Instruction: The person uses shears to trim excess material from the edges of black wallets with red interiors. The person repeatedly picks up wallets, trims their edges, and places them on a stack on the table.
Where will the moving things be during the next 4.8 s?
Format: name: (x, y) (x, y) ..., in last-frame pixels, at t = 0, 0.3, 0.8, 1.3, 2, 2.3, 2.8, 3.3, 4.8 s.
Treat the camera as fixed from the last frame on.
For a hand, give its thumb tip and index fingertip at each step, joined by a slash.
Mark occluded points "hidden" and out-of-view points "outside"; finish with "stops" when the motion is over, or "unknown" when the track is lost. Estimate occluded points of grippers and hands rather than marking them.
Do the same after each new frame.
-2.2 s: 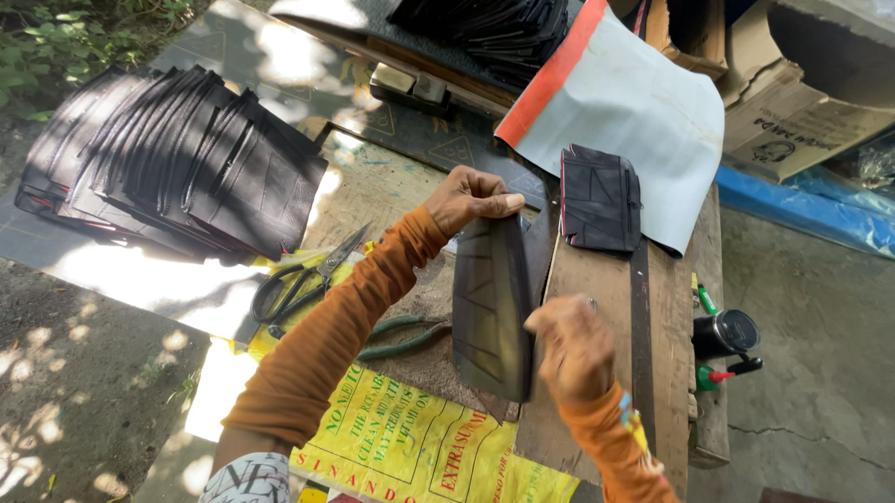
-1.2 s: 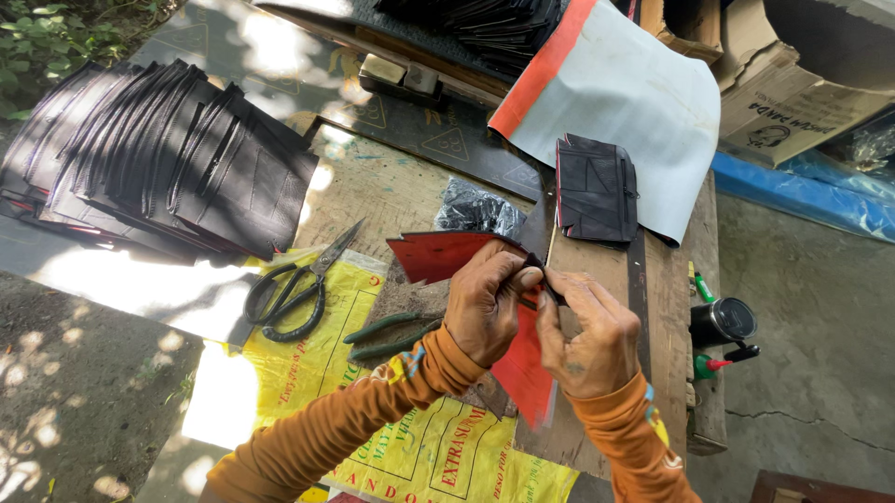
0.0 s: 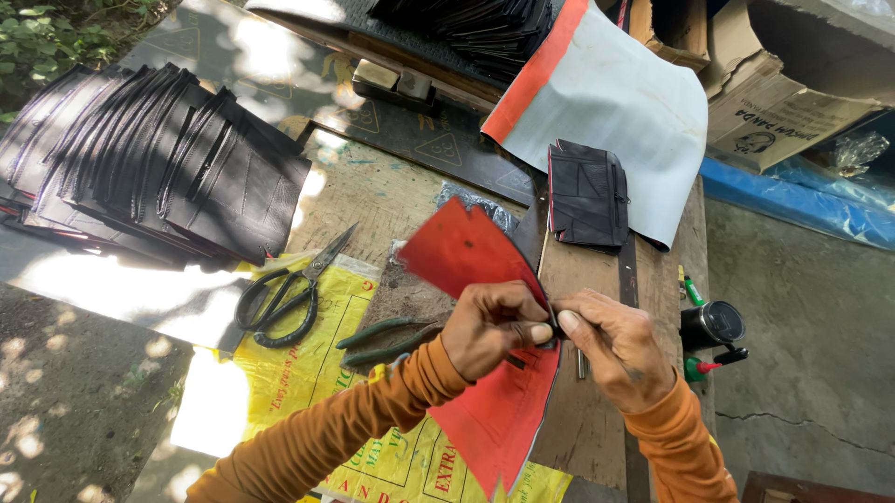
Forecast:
black wallet with red lining: (496, 335) (498, 338) (495, 339) (488, 322) (476, 293) (481, 303) (494, 305) (493, 310) (492, 334)
left hand: (544, 335)/(540, 327) (545, 337)/(542, 331) (544, 333)/(537, 330) (530, 299)/(523, 294) (524, 307)/(533, 296) (513, 298)/(527, 297) (478, 286)/(479, 274) (470, 279)/(473, 267) (512, 308)/(507, 278)
right hand: (570, 316)/(554, 309) (561, 315)/(555, 313) (553, 310)/(552, 313) (554, 304)/(544, 281) (541, 304)/(542, 284) (541, 296)/(543, 284) (547, 288)/(553, 277) (546, 290)/(549, 280) (528, 306)/(525, 298)

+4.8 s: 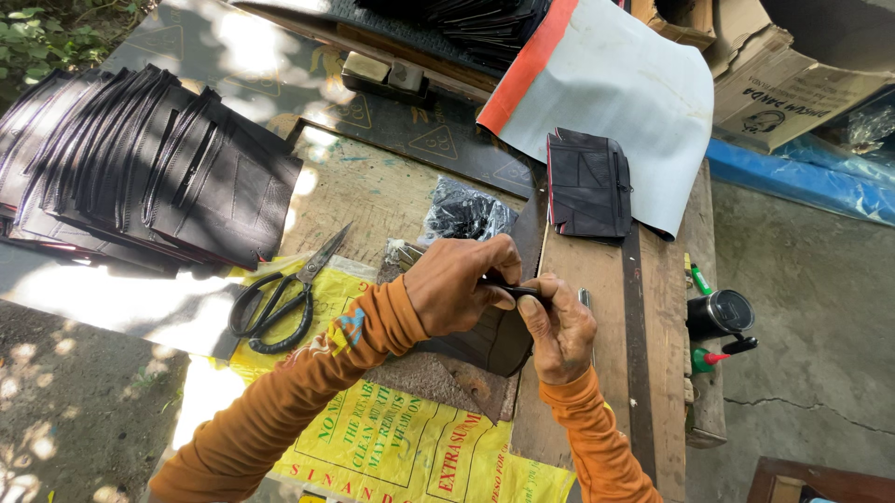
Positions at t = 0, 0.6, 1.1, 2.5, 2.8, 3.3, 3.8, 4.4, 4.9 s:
black wallet with red lining: (489, 333) (465, 327) (589, 305) (600, 223) (593, 234) (531, 281) (621, 158) (601, 161) (569, 159)
black wallet with red lining: (587, 184) (587, 184) (587, 184) (587, 184) (587, 184) (587, 184) hidden hidden (610, 175)
green-handled pliers: (376, 349) (376, 349) (376, 349) (495, 366) (484, 377) (469, 422) (419, 320) stops
left hand: (509, 305)/(503, 275) (543, 418)/(545, 379) (472, 353)/(476, 347) (476, 412)/(474, 391) (436, 411)/(453, 379) (445, 453)/(447, 445) (415, 368)/(408, 316) stops
right hand: (527, 302)/(523, 294) (566, 388)/(500, 410) (588, 352)/(591, 314) (552, 303)/(551, 299) (541, 326)/(544, 314) (511, 352)/(520, 329) (661, 220)/(674, 209) (617, 227)/(638, 211) (616, 215)/(638, 205)

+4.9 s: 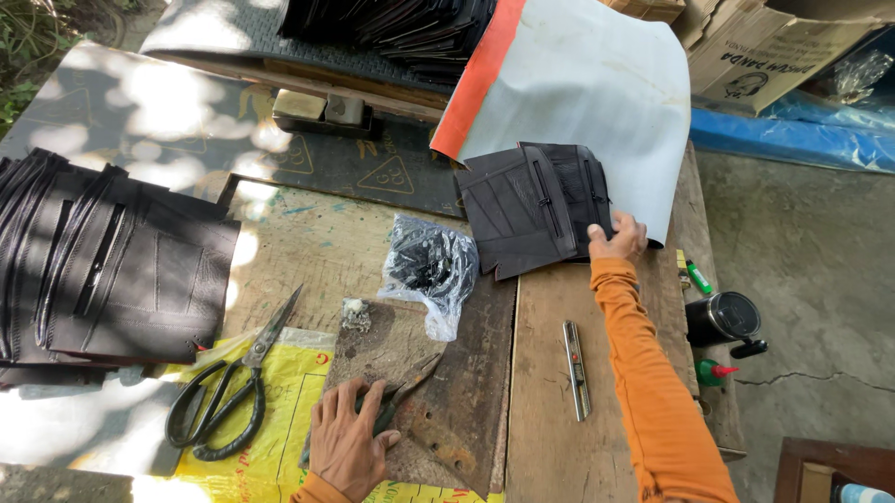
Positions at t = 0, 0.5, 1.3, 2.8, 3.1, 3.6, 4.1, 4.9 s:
black wallet with red lining: (520, 211) (518, 191) stops
black wallet with red lining: (580, 189) (617, 146) (526, 281) (500, 266) (513, 249) (514, 265) (524, 260) (503, 268)
left hand: (392, 438)/(381, 377) (401, 435)/(390, 374) (472, 260)/(468, 250) (411, 210)/(428, 220) (414, 215)/(426, 223) (467, 273)/(471, 250) (451, 260)/(473, 243) (459, 273)/(460, 243)
right hand: (594, 226)/(615, 213) (643, 187)/(667, 175) (602, 273)/(596, 252) (569, 285)/(565, 254) (578, 277)/(578, 246) (579, 294)/(574, 245) (546, 299)/(562, 257) (553, 300)/(554, 288)

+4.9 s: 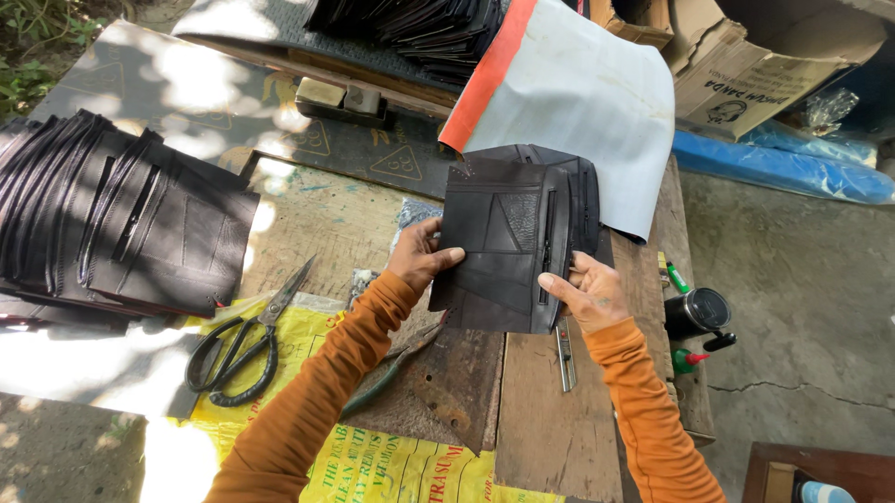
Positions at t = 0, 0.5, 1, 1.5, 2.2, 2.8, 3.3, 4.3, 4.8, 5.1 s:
black wallet with red lining: (503, 246) (499, 234) (573, 223) (548, 181) stops
black wallet with red lining: (175, 228) (175, 228) (175, 228) (175, 228) (217, 211) (424, 363) (418, 366) (414, 369) (414, 368) (407, 387)
large black-handled shears: (245, 344) (245, 344) (245, 344) (245, 344) (245, 344) (258, 328) (286, 332) (361, 308) (349, 299) (352, 313)
left hand: (462, 251)/(463, 223) (456, 244)/(452, 223) (433, 312)/(436, 283) (156, 282)/(96, 259) (162, 234)/(118, 226) (241, 372)/(223, 345) (270, 371)/(261, 341) (338, 325)/(347, 300) (340, 337)/(327, 314) (339, 345)/(334, 321)
right hand: (549, 280)/(550, 270) (589, 257)/(555, 252) (610, 244)/(623, 239) (551, 267)/(557, 263) (484, 328)/(488, 304) (487, 364)/(487, 340) (476, 323)/(479, 301) (460, 289)/(463, 288) (471, 304)/(473, 304) (472, 311)/(473, 311)

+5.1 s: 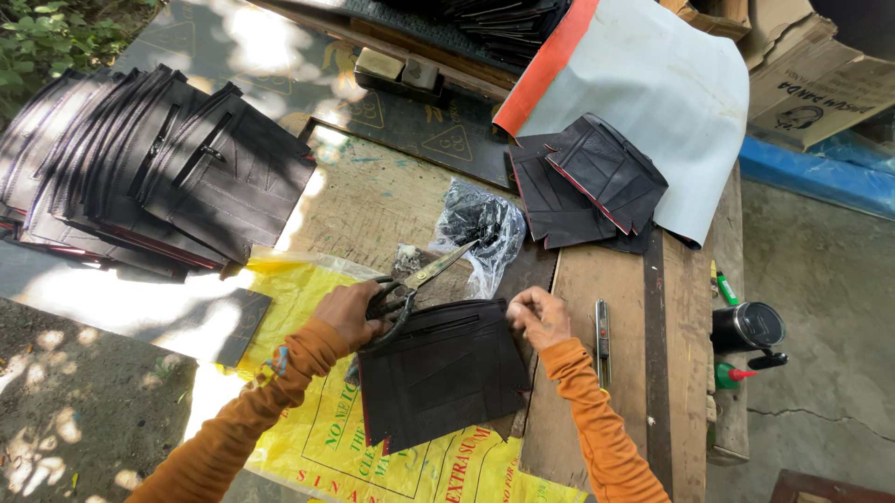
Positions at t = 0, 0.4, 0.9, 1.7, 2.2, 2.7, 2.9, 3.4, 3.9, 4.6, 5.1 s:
black wallet with red lining: (441, 373) (444, 376) (445, 379) (443, 380) (443, 382) (444, 379) (446, 378) (447, 383) (449, 382) (456, 370) (467, 359)
large black-handled shears: (399, 293) (392, 302) (395, 317) (404, 314) (402, 319) (406, 318) (409, 314) (408, 307) (394, 313) (390, 293) (393, 274)
left hand: (381, 324)/(378, 300) (354, 323)/(370, 291) (352, 338)/(373, 311) (379, 332)/(381, 314) (368, 336)/(377, 318) (369, 333)/(382, 316) (375, 327)/(386, 313) (382, 322)/(397, 305) (375, 349)/(369, 325) (392, 338)/(387, 312) (401, 321)/(399, 289)
right hand: (513, 306)/(514, 305) (512, 301)/(516, 298) (504, 304)/(496, 294) (503, 298)/(496, 292) (505, 307)/(495, 299) (505, 301)/(506, 297) (505, 301)/(505, 298) (522, 287)/(522, 286) (512, 308)/(513, 305) (541, 326)/(542, 320) (530, 350)/(546, 318)

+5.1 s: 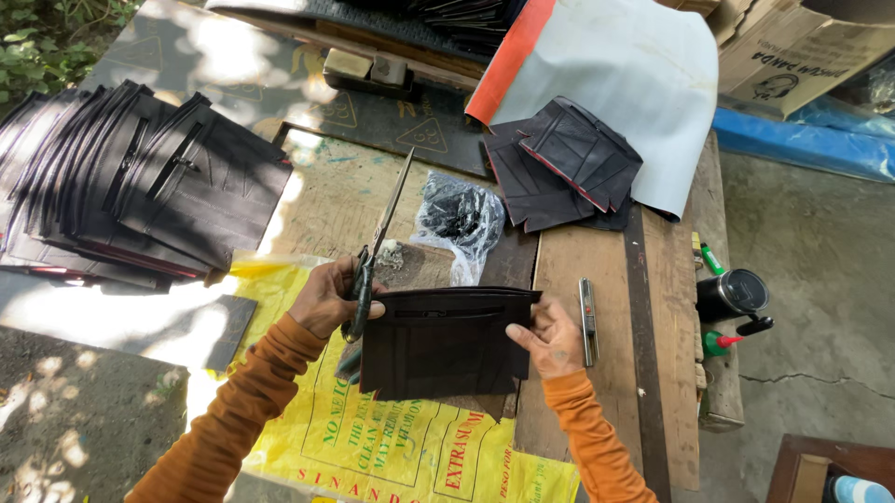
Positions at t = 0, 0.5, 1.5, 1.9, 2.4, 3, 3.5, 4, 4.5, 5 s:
black wallet with red lining: (447, 342) (537, 298) (505, 282) (505, 282) (501, 282) (504, 278) (509, 280) (512, 277) (507, 275) (539, 268)
large black-handled shears: (368, 265) (359, 252) (350, 361) (364, 358) (349, 344) (354, 329) (342, 350) stops
left hand: (378, 311)/(374, 280) (368, 295)/(362, 266) (318, 375)/(340, 345) (336, 366)/(351, 348) (322, 374)/(337, 330) (323, 361)/(342, 306) (300, 363)/(331, 323) (296, 375)/(325, 326) (300, 376)/(329, 329) (304, 373)/(332, 325)
right hand: (510, 329)/(525, 296) (577, 330)/(597, 311) (465, 336)/(466, 329) (467, 331)/(469, 327) (482, 347)/(481, 319) (508, 286)/(507, 288) (482, 343)/(463, 330) (465, 332)/(449, 326) (483, 315)/(463, 304) (484, 350)/(461, 338)

